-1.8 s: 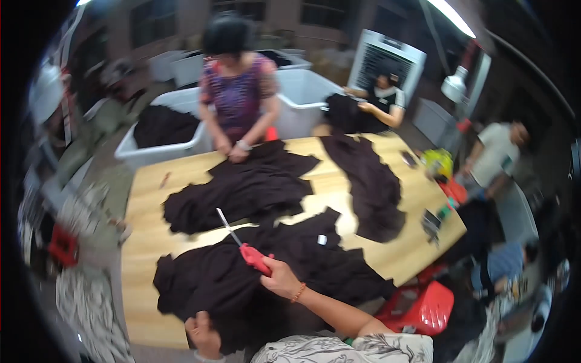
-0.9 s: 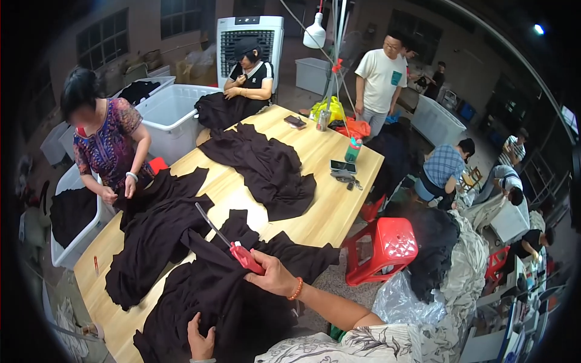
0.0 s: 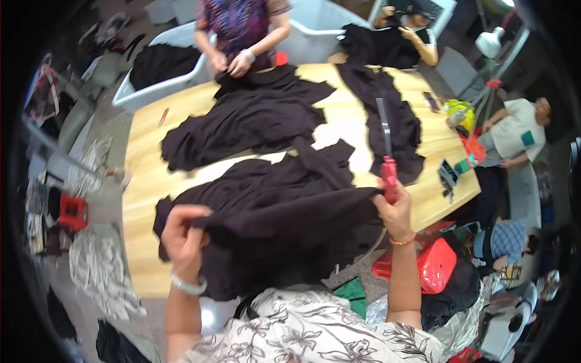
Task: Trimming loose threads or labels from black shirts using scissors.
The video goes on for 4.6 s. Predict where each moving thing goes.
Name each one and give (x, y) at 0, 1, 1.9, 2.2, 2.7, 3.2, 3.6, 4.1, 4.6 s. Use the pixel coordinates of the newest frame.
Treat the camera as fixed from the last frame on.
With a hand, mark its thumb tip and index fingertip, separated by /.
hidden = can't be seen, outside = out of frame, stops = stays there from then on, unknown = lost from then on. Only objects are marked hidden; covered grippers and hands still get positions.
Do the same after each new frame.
red-handled long-nozzle lighter: (389, 171) (341, 187) (340, 265) (331, 267) (330, 273) (323, 283) (326, 272) (324, 256) (300, 252)
black button shirt: (286, 231) (271, 221) (271, 231) (274, 231) (273, 234) (274, 235) (274, 231) (275, 224) (270, 223)
left hand: (199, 219)/(199, 215) (267, 264)/(268, 260) (279, 243)/(276, 242) (274, 243)/(271, 241) (269, 275)/(260, 257) (261, 271)/(259, 266) (270, 253)/(258, 239) (260, 227)/(263, 230) (242, 216)/(247, 217)
right hand: (373, 194)/(378, 190) (340, 210)/(347, 194) (347, 272)/(347, 262) (336, 277)/(339, 265) (339, 280)/(335, 267) (336, 290)/(333, 280) (335, 279)/(329, 268) (330, 266)/(330, 254) (313, 260)/(316, 255)

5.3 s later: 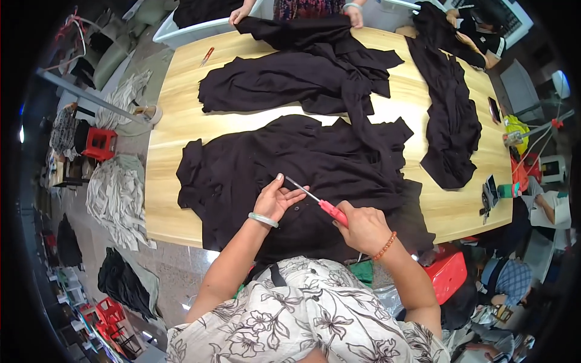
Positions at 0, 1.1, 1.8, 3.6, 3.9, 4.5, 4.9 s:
red-handled long-nozzle lighter: (330, 210) (348, 256) (352, 247) (323, 226) (375, 227) (472, 221) (412, 119)
black button shirt: (300, 186) (306, 190) (292, 181) (316, 170) (320, 179) (343, 123) (276, 71)
left hand: (279, 173)/(284, 183) (279, 231)/(279, 229) (271, 228)/(273, 216) (277, 220)/(276, 208) (187, 266)/(168, 264) (202, 93)/(193, 78) (202, 86)/(192, 71)
right hand: (339, 223)/(344, 213) (358, 264)/(353, 254) (353, 252)/(353, 245) (321, 230)/(314, 220) (421, 149)/(419, 137) (444, 168)/(444, 152) (414, 130)/(421, 127)

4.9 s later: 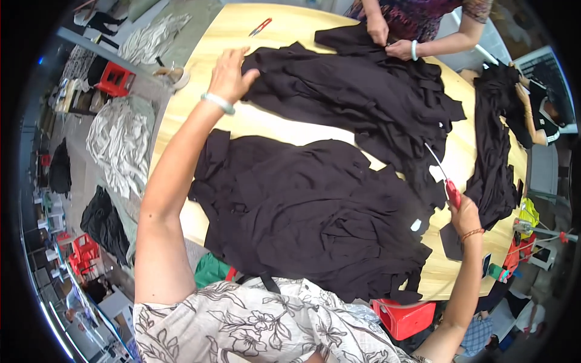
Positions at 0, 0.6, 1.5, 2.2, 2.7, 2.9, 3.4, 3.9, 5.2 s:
red-handled long-nozzle lighter: (451, 191) (370, 254) (366, 218) (385, 228) (399, 227) (469, 262) (408, 210) (395, 249) (359, 278)
black button shirt: (309, 213) (309, 213) (304, 227) (311, 208) (324, 259) (337, 302) (320, 221) (317, 223) (317, 217)
left hand: (254, 71)/(248, 48) (262, 229)/(253, 216) (265, 155)/(265, 152) (322, 229)/(316, 225) (311, 362)/(284, 349) outside (282, 224)/(271, 199) (262, 260)/(269, 247) (306, 214)/(304, 216)
right hand: (448, 202)/(455, 201) (358, 270)/(366, 260) (360, 237)/(366, 232) (368, 249)/(380, 232) (390, 238)/(396, 220) (453, 272)/(464, 252) (380, 236)/(402, 221) (387, 269)/(397, 259) (358, 287)/(362, 276)

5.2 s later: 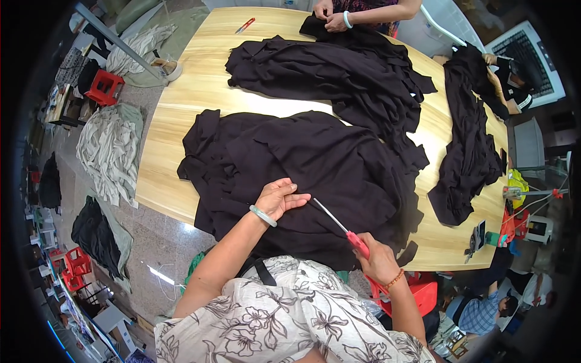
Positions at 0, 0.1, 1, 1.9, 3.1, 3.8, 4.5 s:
red-handled long-nozzle lighter: (356, 241) (354, 242) (344, 232) (353, 238) (340, 245) stops
left hand: (293, 182)/(291, 183) (293, 170)/(293, 174) (293, 177)/(291, 181) (297, 200)/(293, 197) (271, 223)/(269, 218) (284, 223)/(272, 211) (280, 222)/(277, 219)
right hand: (356, 252)/(358, 239) (357, 252)/(360, 239) (349, 244)/(349, 231) (359, 248)/(359, 236) (347, 254)/(344, 240) stops

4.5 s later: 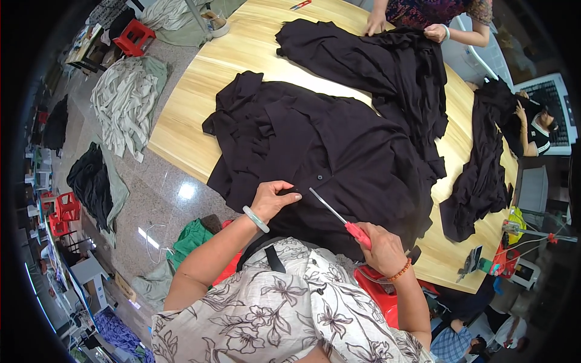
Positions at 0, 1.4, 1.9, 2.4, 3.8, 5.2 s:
red-handled long-nozzle lighter: (355, 231) (334, 241) (403, 210) (436, 159) (504, 213) (387, 211)
black button shirt: (322, 168) (334, 166) (337, 148) (389, 62) stops
black button shirt: hidden hidden hidden (325, 152) (339, 165) (335, 119)
left hand: (300, 197)/(296, 195) (290, 186)/(288, 182) (247, 69)/(226, 62) (295, 42)/(289, 25) (65, 184)/(124, 137) unknown
right hand: (363, 242)/(360, 227) (344, 253)/(341, 238) (398, 200)/(402, 202) (431, 166)/(438, 170) (469, 216)/(486, 194) (368, 233)/(369, 221)

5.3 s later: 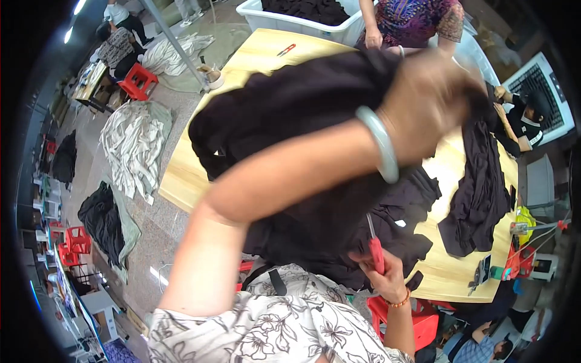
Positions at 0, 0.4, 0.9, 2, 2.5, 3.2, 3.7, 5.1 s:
red-handled long-nozzle lighter: (376, 250) (377, 288) (391, 260) (408, 219) (372, 172) (435, 237) (374, 251) (363, 248)
black button shirt: (309, 113) (336, 205) (323, 207) (314, 200) (319, 192) (341, 172) (324, 198) (325, 197)
left hand: (468, 102)/(475, 92) (311, 198)/(323, 184) (238, 160)/(242, 154) (262, 160)/(254, 142) (270, 126)/(267, 125) (241, 159)/(250, 156) (300, 221)/(289, 202) (314, 205)/(311, 208)
right hand: (362, 268)/(361, 260) (370, 299)/(373, 296) (384, 270)/(384, 263) (391, 230)/(401, 217) (365, 196)/(380, 181) (411, 263)/(428, 241) (377, 267)/(383, 258) (362, 257)/(367, 248)

